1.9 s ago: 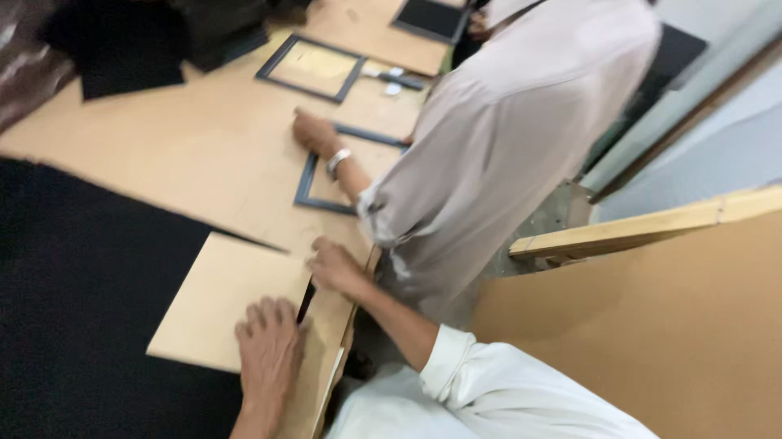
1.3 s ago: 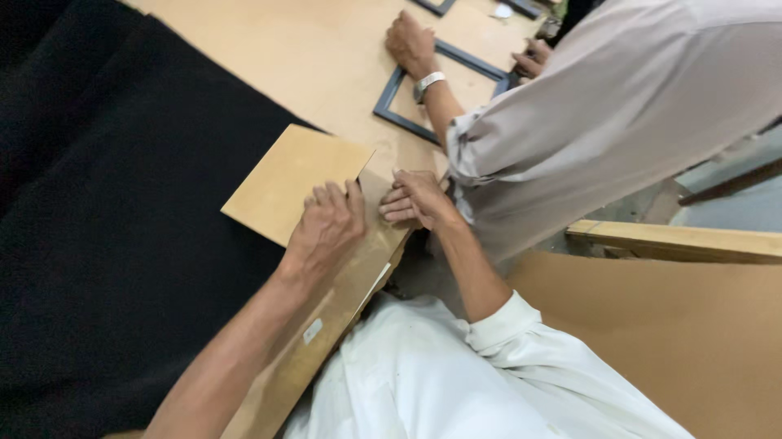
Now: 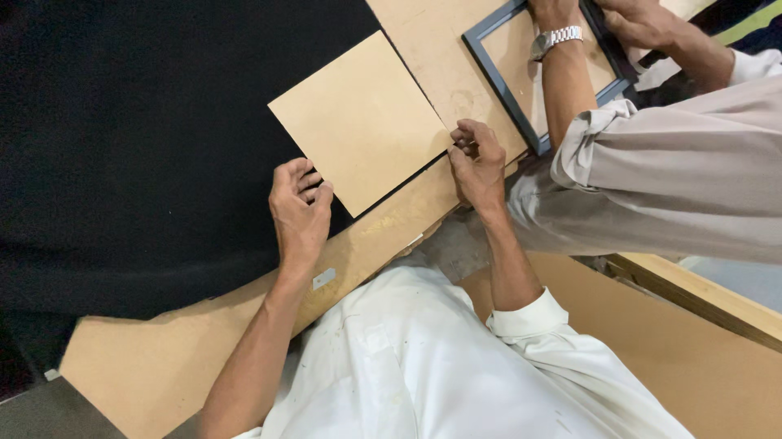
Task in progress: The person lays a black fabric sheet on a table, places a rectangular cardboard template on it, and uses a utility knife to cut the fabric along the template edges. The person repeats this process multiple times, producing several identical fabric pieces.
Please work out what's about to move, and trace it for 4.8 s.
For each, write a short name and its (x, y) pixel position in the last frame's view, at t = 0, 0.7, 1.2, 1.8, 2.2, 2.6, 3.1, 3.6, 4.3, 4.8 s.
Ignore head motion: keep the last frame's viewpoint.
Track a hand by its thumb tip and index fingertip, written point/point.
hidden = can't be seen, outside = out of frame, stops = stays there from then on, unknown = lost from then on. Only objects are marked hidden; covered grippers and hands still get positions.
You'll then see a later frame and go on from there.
small utility knife blade: (324, 279) (324, 279) (324, 279) (324, 279) (324, 279) (324, 279) hidden hidden (349, 65) (264, 103)
left hand: (327, 183)/(308, 162) (318, 177)/(303, 162) (315, 174)/(300, 159) (326, 168)/(309, 156) (329, 164)/(313, 153) (272, 166)/(260, 156) (271, 193)/(260, 182) (367, 154)/(355, 128) (395, 167)/(361, 93) (378, 148)/(362, 102)
right hand: (456, 149)/(460, 122) (448, 151)/(457, 130) (446, 150)/(454, 128) (451, 149)/(457, 128) (452, 145)/(458, 124) (346, 291)/(331, 269) (338, 284)/(330, 274) (394, 243)/(388, 230) (359, 72)/(353, 61) (280, 94)/(267, 95)

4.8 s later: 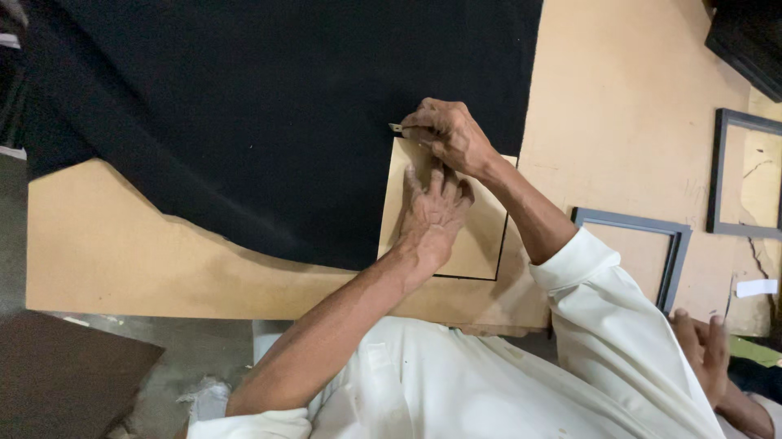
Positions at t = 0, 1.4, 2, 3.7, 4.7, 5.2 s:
tan cardboard template: (447, 210) (442, 208) (440, 210) (455, 212) stops
small utility knife blade: (397, 127) (388, 131) (384, 135) (411, 152) (430, 157) hidden
left hand: (447, 228)/(465, 185) (446, 231)/(458, 186) (448, 220)/(455, 195) (454, 223)/(481, 198) (466, 221)/(495, 198) (441, 198)/(492, 189)
right hand: (415, 131)/(405, 123) (411, 136)/(395, 127) (407, 142)/(394, 135) (504, 281)/(500, 277) (587, 345)/(582, 354) (379, 323)/(384, 314)

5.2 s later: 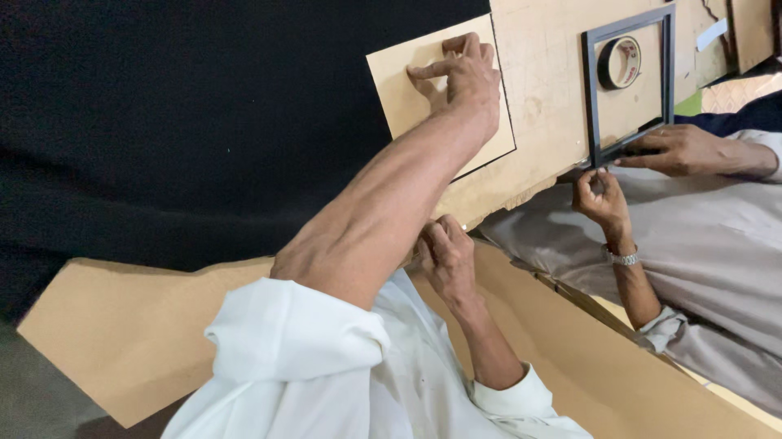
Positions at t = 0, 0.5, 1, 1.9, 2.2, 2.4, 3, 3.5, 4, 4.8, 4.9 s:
tan cardboard template: (442, 102) (436, 106) (430, 104) (435, 102) (411, 85) (293, 57) (274, 110) (273, 105) (232, 94) outside outside
large black fabric sheet: (177, 98) (177, 98) outside outside stops
black fabric square: hidden hidden (451, 172) (428, 109) (428, 109) (448, 107) outside hidden hidden hidden hidden
left hand: (424, 96)/(465, 60) (380, 93)/(364, 63) (306, 29)/(300, 33) (415, 132)/(392, 118) (349, 121)/(345, 105) (244, 126)/(236, 108) (221, 148)/(213, 131) (230, 162)/(222, 144) (195, 169)/(191, 152) outside outside
right hand: (428, 241)/(429, 232) (507, 146)/(511, 138) (462, 136)/(459, 109) (502, 134)/(500, 111) (520, 119)/(537, 95) (473, 109)/(512, 82) outside outside outside outside (489, 8)/outside

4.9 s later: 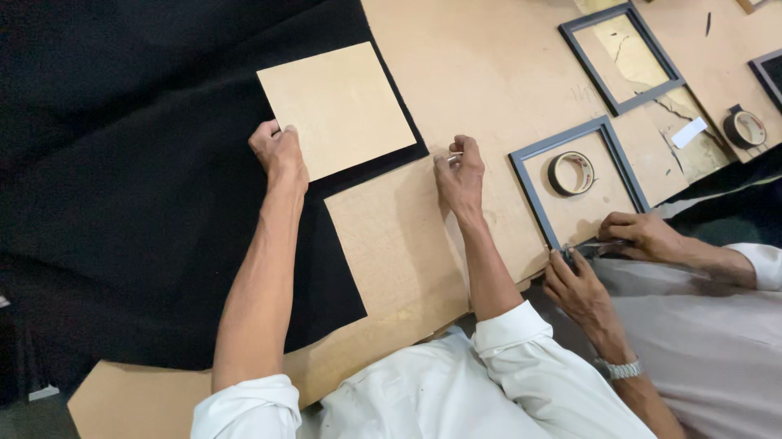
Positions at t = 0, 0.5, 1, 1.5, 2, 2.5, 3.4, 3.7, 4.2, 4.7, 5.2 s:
tan cardboard template: (337, 112) (348, 123) (352, 125) stops
small utility knife blade: (472, 226) (472, 226) (472, 226) (472, 226) (472, 226) (472, 226) (471, 224) (464, 224) (391, 45) (278, 86) (273, 98)
left hand: (293, 123)/(294, 115) (306, 135)/(307, 127) (306, 154)/(290, 153) (308, 169)/(303, 163) (302, 168)/(301, 162) (302, 168)/(301, 162) (305, 153)/(294, 147) (360, 143)/(347, 116) (381, 170)/(352, 99) (371, 173)/(342, 104) (359, 159)/(339, 105)
right hand: (437, 155)/(456, 136) (448, 184)/(460, 165) (424, 166)/(425, 148) (423, 160)/(425, 146) (424, 160)/(426, 146) (423, 160)/(424, 148) (475, 233)/(482, 228) (471, 231)/(475, 226) (397, 63)/(400, 50) (291, 85)/(282, 82) (291, 93)/(277, 93)

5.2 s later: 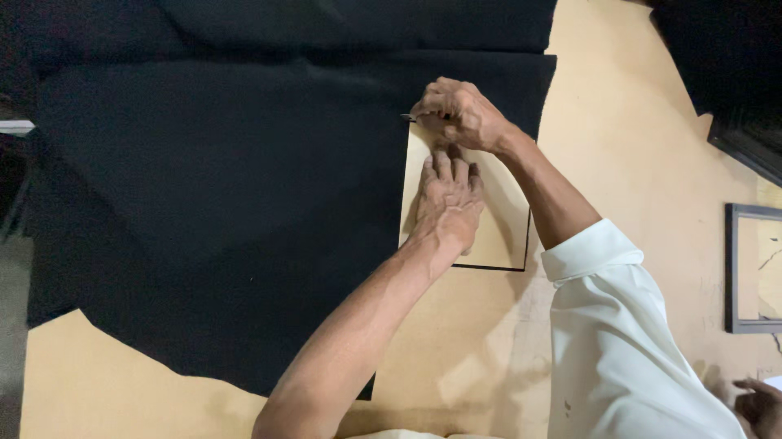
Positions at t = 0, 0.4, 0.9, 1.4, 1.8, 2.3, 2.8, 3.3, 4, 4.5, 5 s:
tan cardboard template: (467, 195) (467, 195) (469, 193) (471, 198) (473, 200) (474, 203) (476, 202) (476, 203) (480, 200) (482, 203) (479, 197)
small utility knife blade: (408, 117) (409, 118) (407, 117) (493, 134) (566, 146) (596, 237) (390, 169) (440, 128) (437, 130) (414, 175) (425, 246)
left hand: (456, 228)/(469, 163) (458, 223)/(470, 164) (455, 236)/(470, 161) (462, 254)/(475, 165) (463, 256)/(478, 165) (458, 245)/(476, 173) (437, 176)/(464, 163) (447, 144)/(446, 147) (462, 138)/(455, 139) (493, 188)/(496, 176) (482, 212)/(499, 185)
right hand: (429, 122)/(415, 113) (423, 123)/(416, 118) (428, 122)/(417, 119) (512, 141)/(498, 135) (582, 154)/(566, 146) (575, 239)/(585, 238) (614, 299)/(636, 284) (547, 206)/(566, 198) (495, 169)/(519, 161) (429, 198)/(437, 188) (407, 293)/(413, 285)

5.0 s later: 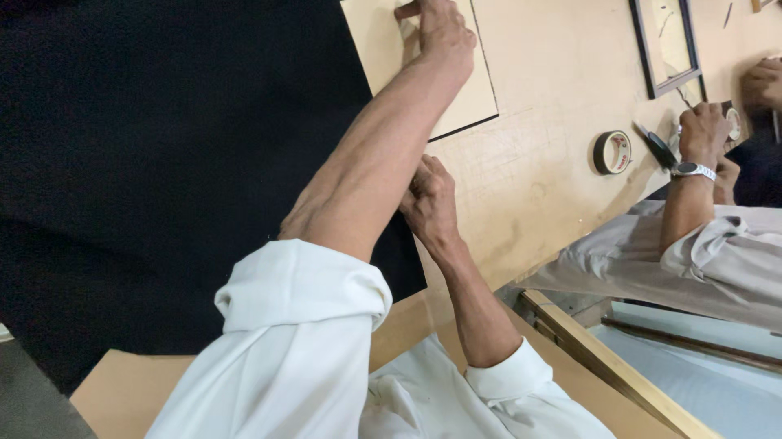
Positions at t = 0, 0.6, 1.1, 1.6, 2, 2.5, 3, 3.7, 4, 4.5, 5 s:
tan cardboard template: (422, 63) (431, 64) (426, 54) (475, 81) (490, 94) (497, 193) (479, 189) (478, 138) (493, 158) (486, 188) (471, 172)
large black fabric sheet: (159, 122) (159, 122) (189, 107) (251, 133) outside outside outside outside outside (151, 345) (183, 235)
small utility knife blade: (403, 125) (448, 198) (448, 198) (448, 198) (448, 198) hidden hidden hidden hidden hidden hidden
black fabric square: hidden hidden (442, 123) (401, 70) (389, 71) (449, 57) hidden hidden hidden hidden hidden
left hand: (429, 79)/(433, 44) (408, 107)/(390, 82) (417, 148)/(395, 108) (408, 134)/(384, 109) (383, 83)/(375, 73) (439, 21)/(435, 1) outside (235, 379)/(234, 375) (112, 388)/(92, 378) outside (320, 379)/(301, 355)
right hand: (401, 183)/(403, 173) (503, 131)/(506, 124) (471, 83)/(481, 94) (517, 105)/(530, 105) (527, 122)/(526, 102) (538, 199)/(533, 178) (525, 203)/(522, 183) (522, 177)/(524, 154) (530, 197)/(530, 174) (531, 223)/(534, 203) (522, 211)/(530, 192)

